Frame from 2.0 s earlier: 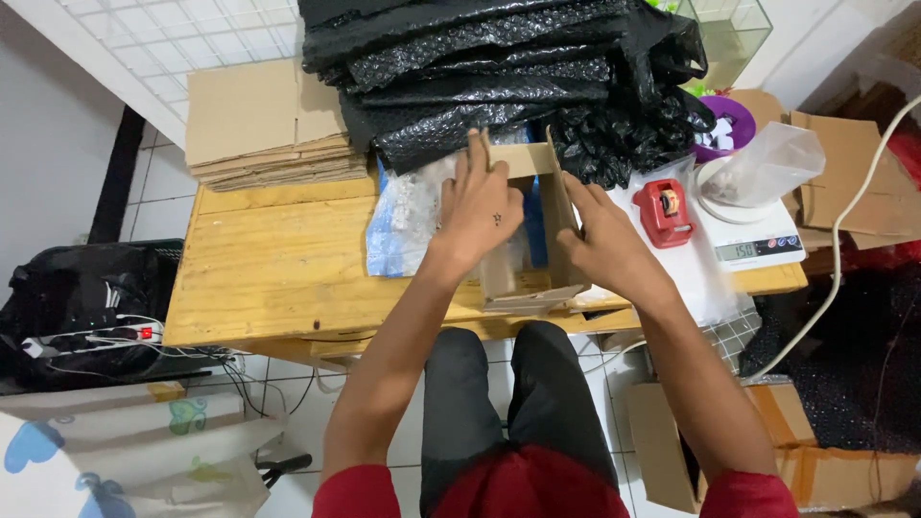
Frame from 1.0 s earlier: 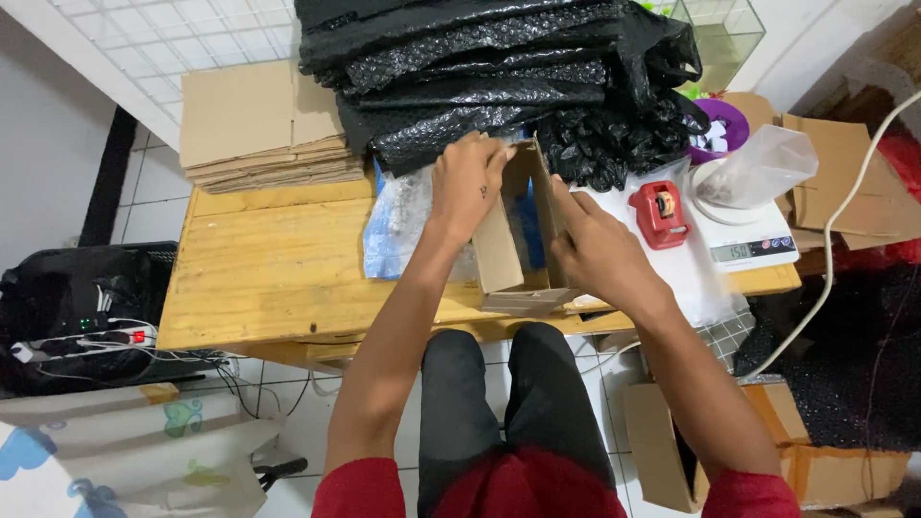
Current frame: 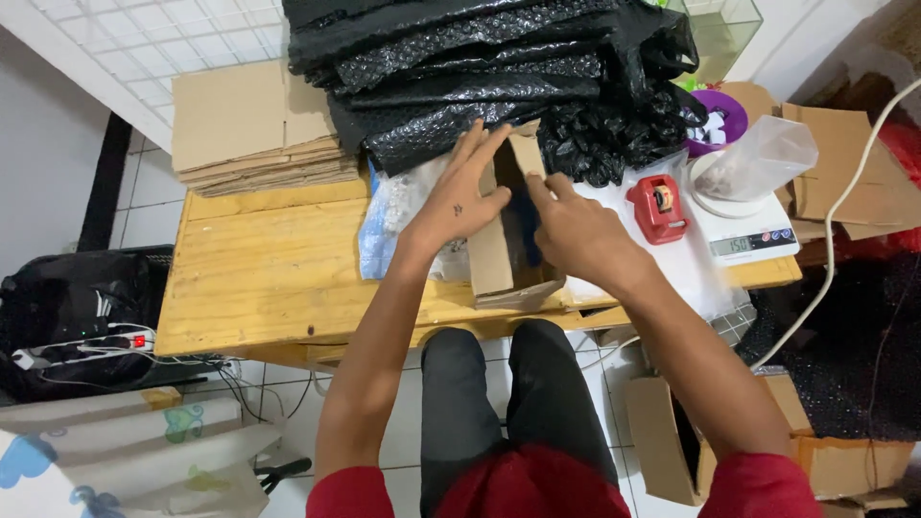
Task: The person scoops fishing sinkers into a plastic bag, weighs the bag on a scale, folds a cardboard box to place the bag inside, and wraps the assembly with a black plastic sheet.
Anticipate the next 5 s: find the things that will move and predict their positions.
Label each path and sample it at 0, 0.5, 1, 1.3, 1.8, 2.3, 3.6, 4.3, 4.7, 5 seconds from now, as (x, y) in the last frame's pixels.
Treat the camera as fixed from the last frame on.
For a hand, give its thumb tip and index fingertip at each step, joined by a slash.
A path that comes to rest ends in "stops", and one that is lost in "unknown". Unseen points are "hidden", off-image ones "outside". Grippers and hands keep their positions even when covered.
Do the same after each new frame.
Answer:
left hand: (506, 191)/(508, 126) (509, 184)/(512, 127) (501, 164)/(509, 135) (518, 172)/(518, 146) (510, 177)/(518, 150) (483, 166)/(505, 130) (537, 326)/(521, 294) (521, 284)/(500, 299) (511, 276)/(507, 268) (511, 265)/(516, 260)
right hand: (549, 230)/(533, 185) (527, 289)/(526, 194) (550, 275)/(524, 204) (533, 293)/(523, 212) (528, 297)/(527, 229) (525, 290)/(522, 223) (552, 277)/(526, 251) (556, 249)/(541, 238) (558, 242)/(540, 230) (548, 255)/(536, 219)

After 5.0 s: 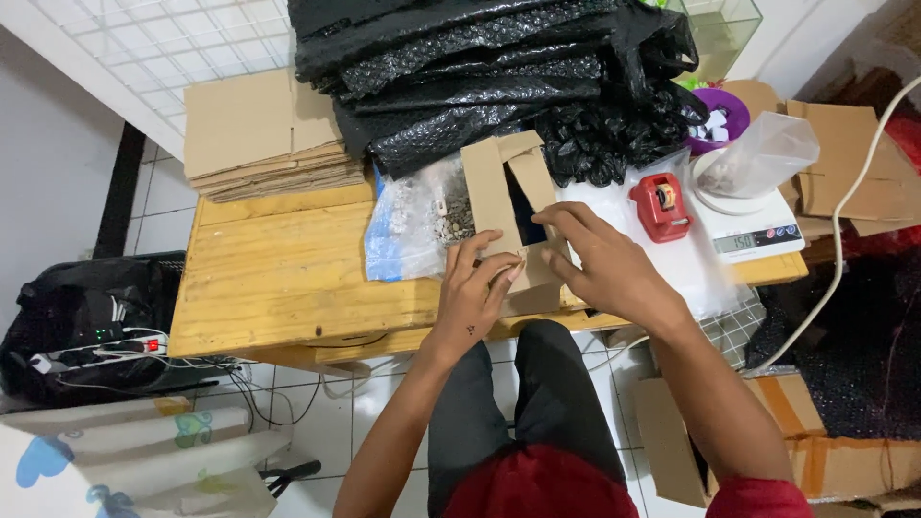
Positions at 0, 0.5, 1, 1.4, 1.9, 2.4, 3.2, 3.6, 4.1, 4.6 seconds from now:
small brown cardboard box: (512, 220) (514, 219) (513, 218) (513, 216) (513, 220) (520, 219) (512, 240) (513, 225) stops
left hand: (514, 266)/(519, 261) (515, 271)/(525, 256) (514, 270)/(524, 255) (543, 299)/(529, 247) (545, 287)/(527, 251) (550, 288)/(532, 250) (484, 169)/(481, 171) (449, 208)/(428, 158) (468, 203)/(453, 178) (446, 209)/(438, 193)
right hand: (550, 256)/(537, 220) (534, 270)/(533, 231) (545, 260)/(530, 237) (545, 259)/(529, 231) (500, 141)/(504, 116) (514, 138)/(512, 133) (546, 194)/(530, 179) (542, 203)/(536, 210) (549, 226)/(547, 230) (572, 203)/(575, 177)

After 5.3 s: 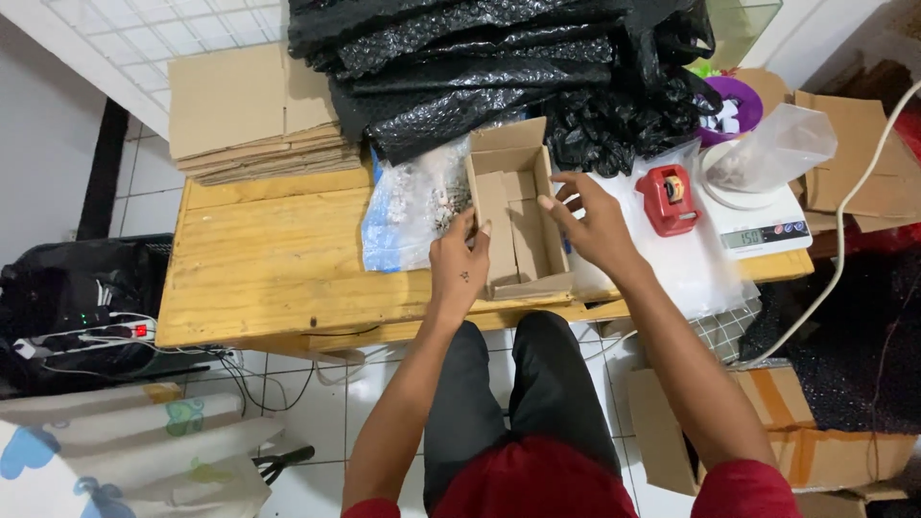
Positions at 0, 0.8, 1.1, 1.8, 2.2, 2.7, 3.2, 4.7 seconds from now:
small brown cardboard box: (518, 216) (524, 242) (523, 229) (525, 216) (524, 216) (526, 213) (526, 235) (523, 234)
left hand: (482, 222)/(471, 209) (537, 333)/(521, 307) (533, 314)/(507, 310) (533, 309)/(501, 282) (530, 309)/(503, 282) (540, 313)/(506, 284) (502, 256)/(489, 239) (484, 194)/(483, 223)
right hand: (552, 205)/(554, 178) (536, 177)/(534, 154) (533, 169)/(531, 146) (501, 285)/(500, 261) (507, 283)/(504, 260) (522, 269)/(516, 260) (563, 213)/(572, 195) (560, 222)/(557, 211)

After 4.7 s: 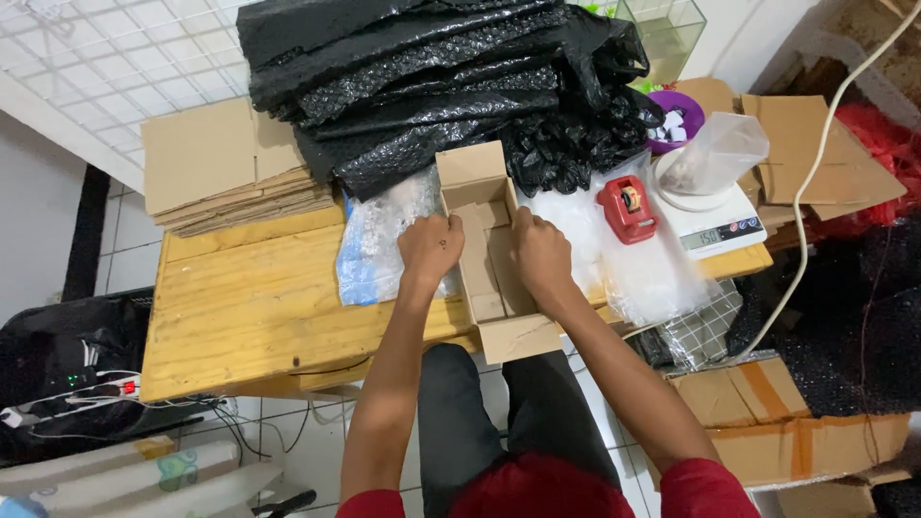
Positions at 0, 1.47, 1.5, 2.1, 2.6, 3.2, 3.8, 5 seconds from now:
black plastic bag with handles: (612, 50) (612, 50) (612, 50) (612, 50) (612, 50) (612, 50) (612, 50) (610, 70)
left hand: (450, 219)/(453, 246) (463, 253)/(453, 276) (460, 253)/(452, 274) (473, 282)/(457, 316) (473, 286)/(458, 321) (479, 298)/(464, 333) (468, 282)/(449, 308) (466, 281)/(460, 260)
right hand: (525, 239)/(522, 228) (523, 231)/(525, 231) (523, 231)/(525, 231) (521, 233)/(523, 223) (519, 234)/(520, 216) (520, 229)/(522, 212) (512, 223)/(531, 208) (651, 44)/(640, 21)

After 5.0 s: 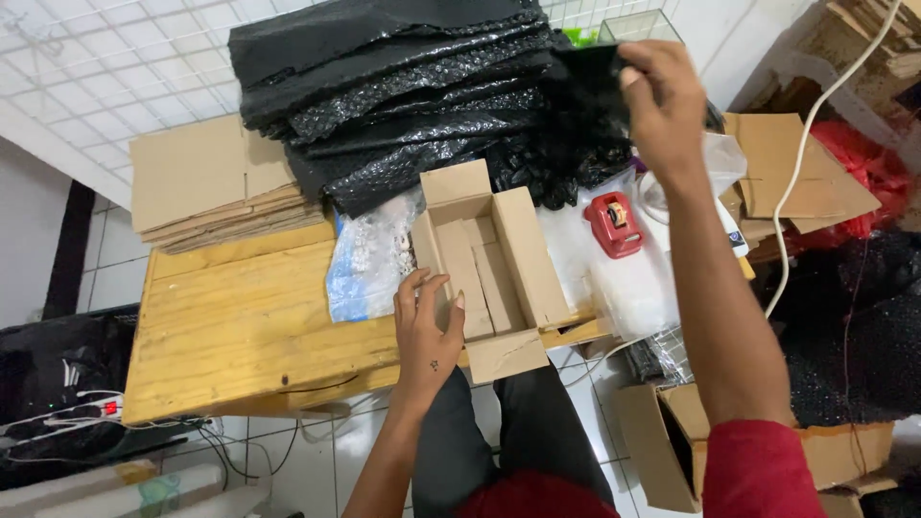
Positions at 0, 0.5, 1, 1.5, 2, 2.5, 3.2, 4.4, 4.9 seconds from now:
small brown cardboard box: (482, 270) (482, 281) (476, 293) stops
black plastic bag with handles: (593, 94) (611, 182) (581, 222) (546, 224) (525, 257) (502, 273) (511, 295) (513, 253) (520, 237)
left hand: (458, 300)/(451, 279) (475, 295)/(466, 263) (444, 269)/(433, 246) (388, 284)/(411, 265) (406, 291)/(409, 279) (413, 300)/(410, 280) (417, 310)/(416, 328) (441, 264)/(449, 282) (446, 252)/(456, 258)
right hand: (631, 70)/(620, 49) (652, 138)/(631, 107) (683, 193)/(661, 131) (689, 117)/(702, 92) (663, 139)/(669, 131) (608, 231)/(586, 202) (622, 219)/(618, 225) (510, 304)/(526, 288) (477, 317)/(487, 306)

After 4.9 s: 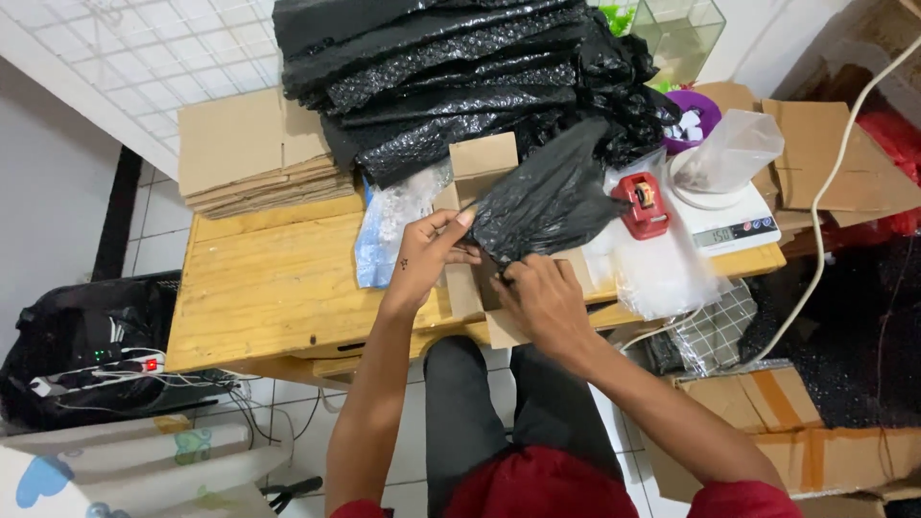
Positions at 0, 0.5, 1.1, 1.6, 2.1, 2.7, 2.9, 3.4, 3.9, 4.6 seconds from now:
black plastic bag with handles: (544, 204) (530, 206) (525, 209) (526, 199) (502, 199) (504, 204) (503, 206) (506, 214) (508, 234) (559, 226)
left hand: (471, 215)/(481, 223) (447, 192)/(453, 189) (440, 174)/(438, 169) (491, 282)/(452, 234) (418, 248)/(431, 236) (414, 243)/(430, 221) (427, 241)/(429, 225) (414, 254)/(425, 215) (419, 260)/(431, 234) (499, 281)/(490, 277)
right hand: (498, 283)/(508, 272) (516, 299)/(508, 290) (564, 256)/(554, 226) (585, 235)/(584, 222) (600, 213)/(593, 194) (592, 237)/(598, 221) (577, 266)/(587, 230) (591, 268)/(583, 244) (561, 220)/(567, 200) (586, 168)/(586, 154)

